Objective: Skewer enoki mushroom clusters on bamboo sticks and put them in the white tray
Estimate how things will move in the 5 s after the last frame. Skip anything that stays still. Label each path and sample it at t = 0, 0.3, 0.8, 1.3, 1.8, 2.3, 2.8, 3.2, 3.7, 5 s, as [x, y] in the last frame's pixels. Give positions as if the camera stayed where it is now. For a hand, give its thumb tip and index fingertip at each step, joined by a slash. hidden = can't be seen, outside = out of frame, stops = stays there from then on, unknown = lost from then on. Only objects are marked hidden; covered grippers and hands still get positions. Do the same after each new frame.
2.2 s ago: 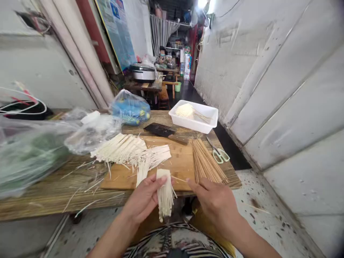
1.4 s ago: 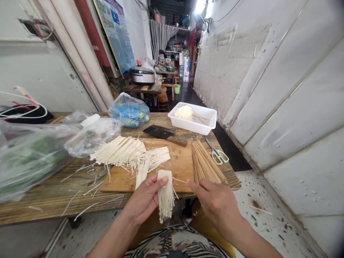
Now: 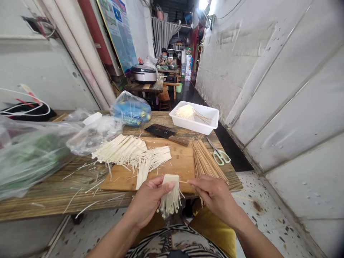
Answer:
wide enoki mushroom cluster: [171, 193] [176, 191] [191, 199] [193, 199] [187, 194] [183, 199] [181, 203] [192, 179] [191, 178] [182, 169]
bamboo skewer: [185, 183] [192, 184] [202, 195] [202, 196] [198, 191] [196, 192] [191, 195] [208, 175] [205, 175] [192, 163]
narrow enoki mushroom cluster: [143, 172] [143, 172] [143, 172] [143, 172] [143, 172] [143, 172] [143, 172] [143, 172] [132, 172] [164, 158]
left hand: [177, 184]/[179, 179] [180, 184]/[183, 178] [188, 205]/[193, 195] [189, 205]/[195, 197] [186, 198]/[192, 194] [184, 196]/[190, 198] [185, 196]/[189, 200] [142, 181]/[157, 175] [139, 187]/[152, 186] [165, 148]/[167, 147]
right hand: [195, 186]/[186, 186] [203, 187]/[194, 188] [205, 197]/[197, 199] [202, 199]/[194, 201] [204, 197]/[190, 196] [209, 202]/[190, 196] [200, 200]/[190, 201] [209, 183]/[204, 178] [207, 183]/[202, 178] [197, 168]/[189, 168]

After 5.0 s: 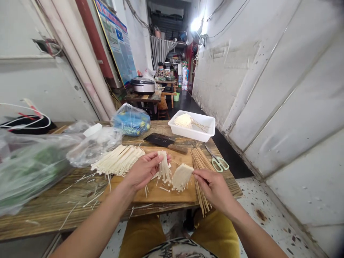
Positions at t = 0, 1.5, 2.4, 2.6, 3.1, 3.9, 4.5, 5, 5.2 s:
wide enoki mushroom cluster: [182, 177] [190, 180] [190, 183] [191, 184] [187, 183] [186, 179] [188, 182] stops
bamboo skewer: [191, 171] [200, 172] [200, 174] [201, 174] [198, 172] [198, 170] [199, 172] stops
narrow enoki mushroom cluster: [164, 166] [176, 173] [175, 175] [175, 176] [179, 178] [175, 173] [175, 177] stops
left hand: [166, 156]/[167, 155] [177, 163]/[182, 161] [179, 166]/[184, 166] [180, 168]/[186, 168] [186, 169]/[190, 167] [180, 164]/[180, 163] [179, 167]/[178, 164] stops
right hand: [197, 176]/[188, 176] [203, 176]/[196, 181] [205, 179]/[196, 181] [206, 178]/[198, 182] [202, 176]/[195, 182] [200, 174]/[194, 180] [203, 178]/[195, 181] stops

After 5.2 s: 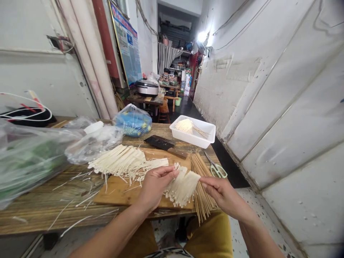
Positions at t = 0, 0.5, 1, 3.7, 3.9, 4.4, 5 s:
wide enoki mushroom cluster: [187, 187] [184, 183] [179, 175] [185, 125] stops
bamboo skewer: [199, 178] [196, 176] [188, 165] [197, 128] [196, 129] [196, 129] hidden
narrow enoki mushroom cluster: [176, 181] [174, 178] [171, 169] [181, 123] stops
left hand: [179, 171]/[176, 167] [180, 171]/[178, 161] [181, 166]/[181, 167] [142, 184]/[147, 171] [144, 183]/[148, 173] [144, 184]/[150, 175] [155, 166]/[154, 167]
right hand: [202, 184]/[194, 188] [198, 181]/[190, 183] [188, 167]/[187, 173] [198, 137]/[199, 138] [206, 168]/[208, 171] [209, 170]/[211, 175] [195, 190]/[192, 191]

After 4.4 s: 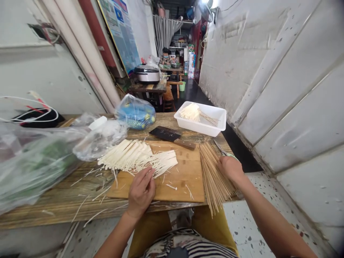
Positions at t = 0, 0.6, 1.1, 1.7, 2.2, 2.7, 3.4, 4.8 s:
bamboo skewer: hidden [201, 166] [192, 177] [191, 180] [194, 180] [195, 181] [184, 166] [182, 163]
flat enoki mushroom cluster: [163, 159] [163, 159] [163, 159] [166, 160] [166, 161] [162, 161] [156, 163] [156, 165]
small enoki mushroom cluster: [166, 166] [166, 166] [166, 166] [166, 166] [166, 166] [160, 166] [148, 166] [148, 167]
left hand: [152, 179]/[156, 170] [162, 160]/[161, 160] [162, 150]/[162, 146] [171, 165]/[170, 156] [173, 167]/[170, 165] unknown
right hand: [221, 161]/[223, 165] [206, 183]/[203, 184] [205, 186]/[202, 188] [203, 189]/[201, 192] [206, 189]/[203, 191] [206, 189]/[202, 192] [209, 178]/[193, 169] [206, 176]/[192, 168]

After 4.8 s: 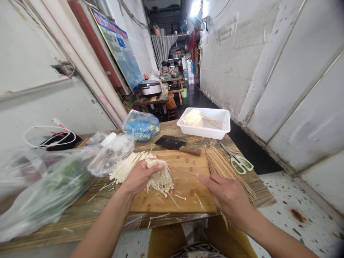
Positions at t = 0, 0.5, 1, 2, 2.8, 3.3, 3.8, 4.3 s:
flat enoki mushroom cluster: [161, 176] [162, 176] [162, 177] [163, 177] [164, 178] [165, 178] stops
left hand: [164, 166]/[166, 165] [165, 166]/[166, 165] [166, 166]/[167, 166] [165, 166]/[166, 165] [167, 168]/[169, 168] [169, 169]/[169, 167] [171, 171]/[171, 169] [173, 170]/[173, 167]
right hand: [214, 183]/[197, 176] [213, 184]/[198, 176] [216, 183]/[200, 175] [215, 184]/[200, 176] [215, 185]/[201, 176] [214, 184]/[200, 175] [211, 181]/[197, 176] [207, 178]/[194, 175]

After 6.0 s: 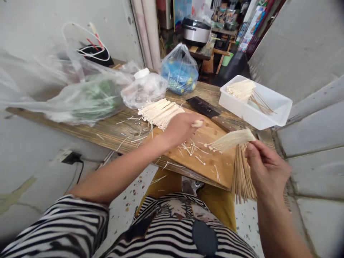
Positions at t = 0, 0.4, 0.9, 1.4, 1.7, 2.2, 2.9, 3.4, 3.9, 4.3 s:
bamboo skewer: [250, 140] [260, 134] [266, 147] [272, 159] [271, 168] [266, 173] [240, 150] [237, 141] [243, 144] [245, 147]
flat enoki mushroom cluster: [232, 140] [242, 143] [245, 151] [248, 158] [251, 163] [251, 167] [233, 156] [228, 147] [231, 149] [234, 152]
small enoki mushroom cluster: [196, 125] [203, 142] [194, 140] [194, 140] [194, 140] [196, 141] [195, 125] [201, 124] [200, 131] [201, 139]
left hand: [202, 127]/[204, 124] [197, 146]/[202, 141] [157, 181]/[159, 182] [176, 153]/[176, 156] [203, 133]/[204, 128] [201, 145]/[200, 143] [209, 124]/[206, 126] [216, 117]/[214, 120] [210, 117]/[218, 119] [211, 126]/[217, 125]
right hand: [250, 148]/[250, 140] [258, 152]/[260, 144] unknown

